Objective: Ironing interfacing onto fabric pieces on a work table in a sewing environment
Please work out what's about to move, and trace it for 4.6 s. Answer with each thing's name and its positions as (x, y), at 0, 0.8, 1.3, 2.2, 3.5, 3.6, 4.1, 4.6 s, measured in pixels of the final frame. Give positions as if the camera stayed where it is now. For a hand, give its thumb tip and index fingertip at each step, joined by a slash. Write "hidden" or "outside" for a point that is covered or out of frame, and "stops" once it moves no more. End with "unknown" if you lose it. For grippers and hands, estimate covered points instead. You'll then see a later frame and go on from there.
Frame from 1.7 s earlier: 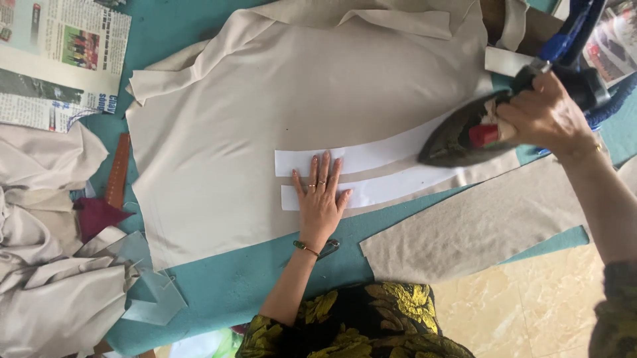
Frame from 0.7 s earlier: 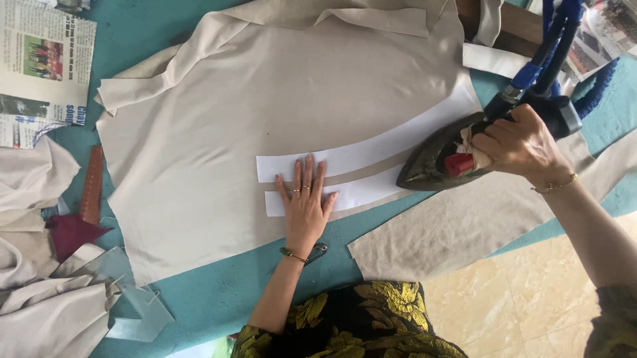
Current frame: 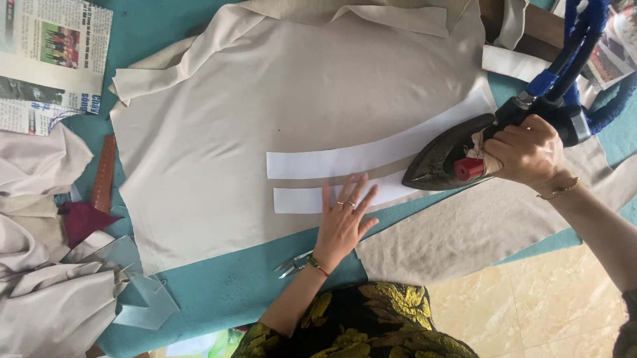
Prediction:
steam iron with red knob and blue hose: (480, 154) (494, 197) (449, 228) (351, 171) (341, 167) (343, 167) (343, 171) (442, 229)
left hand: (378, 219)/(374, 185) (373, 226)/(373, 193) (322, 234)/(308, 205) (295, 205)/(279, 184) (287, 200)/(272, 169) (287, 200)/(271, 170) (287, 199)/(272, 170) (281, 196)/(269, 171)
right hand: (483, 142)/(499, 156) (496, 176)/(508, 195) (449, 214)/(442, 214) (337, 181)/(340, 141) (323, 182)/(329, 143) (327, 180)/(335, 146) (321, 176)/(334, 138) (435, 239)/(433, 188)

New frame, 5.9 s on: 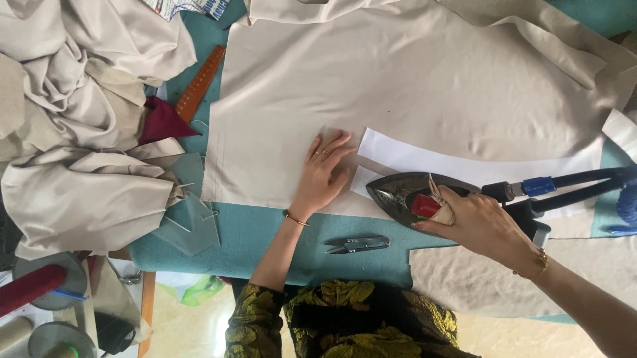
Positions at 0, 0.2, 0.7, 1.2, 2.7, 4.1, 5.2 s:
steam iron with red knob and blue hose: (444, 204) (445, 205) (445, 206) (445, 205) (490, 272) (398, 158) (398, 158)
left hand: (344, 169)/(355, 151) (348, 168)/(356, 151) (354, 168)/(356, 150) (356, 169)/(356, 148) (335, 165)/(336, 150) (346, 194)/(348, 184) (364, 218)/(364, 190)
right hand: (420, 227)/(433, 190) (419, 229)/(433, 187) (419, 229)/(432, 186) (419, 230)/(431, 180) (463, 291)/(474, 263) (370, 147)/(399, 129) (367, 148)/(397, 139)

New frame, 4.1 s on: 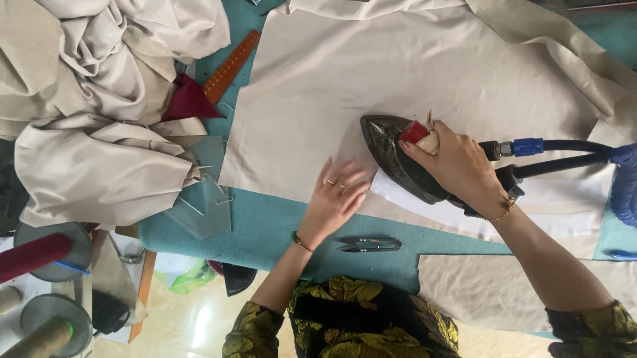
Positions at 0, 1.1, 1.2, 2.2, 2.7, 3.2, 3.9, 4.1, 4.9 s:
steam iron with red knob and blue hose: (426, 161) (427, 161) (426, 160) (461, 228) (443, 205) (420, 193) stops
left hand: (364, 193)/(368, 183) (380, 219)/(384, 191) (381, 219)/(383, 189) (331, 188)/(321, 166) (314, 180)/(307, 161) stops
right hand: (400, 147)/(428, 133) (399, 148)/(426, 143) (396, 149)/(426, 146) (444, 232)/(452, 211) (421, 212)/(434, 173) (394, 197)/(417, 177) (394, 197)/(415, 170) (393, 198)/(414, 169) (391, 201)/(417, 180)

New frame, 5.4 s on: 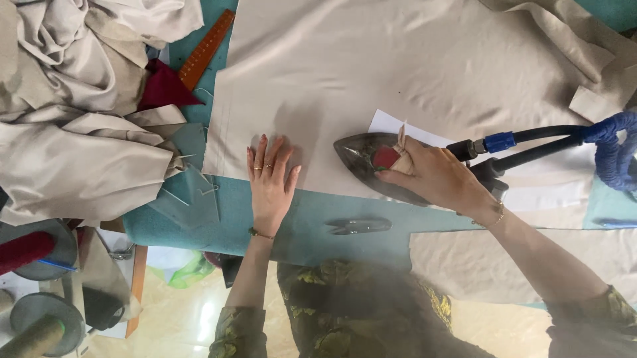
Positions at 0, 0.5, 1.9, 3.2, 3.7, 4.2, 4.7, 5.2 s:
steam iron with red knob and blue hose: (408, 169) (407, 169) (494, 213) (430, 140) (433, 142) (443, 144) (452, 140) (436, 137)
left hand: (301, 163)/(293, 147) (301, 163)/(293, 148) (345, 171)/(337, 153) (423, 257)/(430, 242) unknown
right hand: (375, 176)/(397, 158) (376, 172)/(399, 163) (475, 220)/(482, 192) (399, 137)/(422, 123) (399, 133)/(425, 123) (423, 126)/(432, 123) (453, 100)/(440, 85) (407, 130)/(417, 107)

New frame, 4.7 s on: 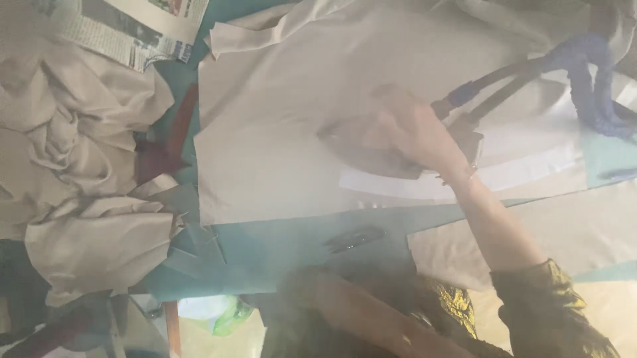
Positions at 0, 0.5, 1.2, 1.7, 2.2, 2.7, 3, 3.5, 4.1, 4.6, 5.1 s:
steam iron with red knob and blue hose: (393, 144) (379, 145) (377, 148) (412, 162) (494, 217) (477, 165) (472, 156) stops
left hand: (553, 304)/(575, 315) (354, 224)/(355, 211) (315, 208)/(312, 196) (304, 201)/(296, 193) (285, 197)/(265, 181) (273, 195)/(257, 180) (275, 196)/(259, 181) (355, 207)/(349, 180) (343, 205)/(335, 180) (327, 199)/(318, 181) (286, 190)/(271, 176)
right hand: (379, 111)/(370, 99) (349, 147)/(358, 123) (343, 145)/(352, 126) (401, 161)/(396, 144) (471, 243)/(462, 207) (457, 184)/(450, 151) (444, 178)/(451, 149) (444, 173)/(463, 148) (443, 174)/(458, 144) stops

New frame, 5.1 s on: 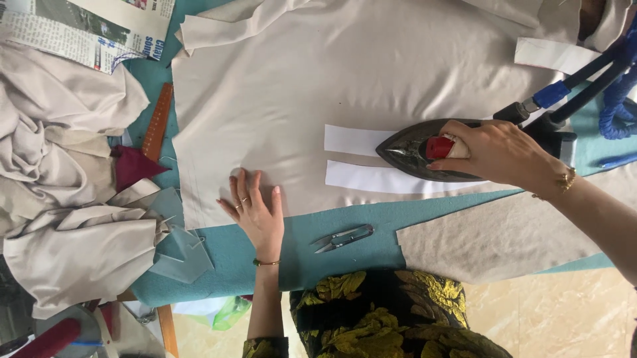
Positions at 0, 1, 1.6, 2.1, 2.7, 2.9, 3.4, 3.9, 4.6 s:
steam iron with red knob and blue hose: (460, 150) (452, 195) (427, 175) (428, 175) (427, 175) (427, 175) (468, 207) (535, 241) (574, 178)
left hand: (275, 187)/(259, 174) (274, 186)/(257, 175) (271, 187)/(258, 177) (271, 188)/(265, 180) (272, 189)/(268, 181) (271, 189)/(268, 182) (269, 188)/(269, 183) (273, 185)/(269, 181) (267, 185)/(258, 184)
right hand: (436, 167)/(446, 136) (431, 221)/(442, 195) (404, 195)/(426, 172) (404, 198)/(417, 165) (408, 196)/(416, 164) (408, 196)/(414, 163) (449, 230)/(454, 198) (518, 256)/(519, 224) (560, 204)/(542, 174)

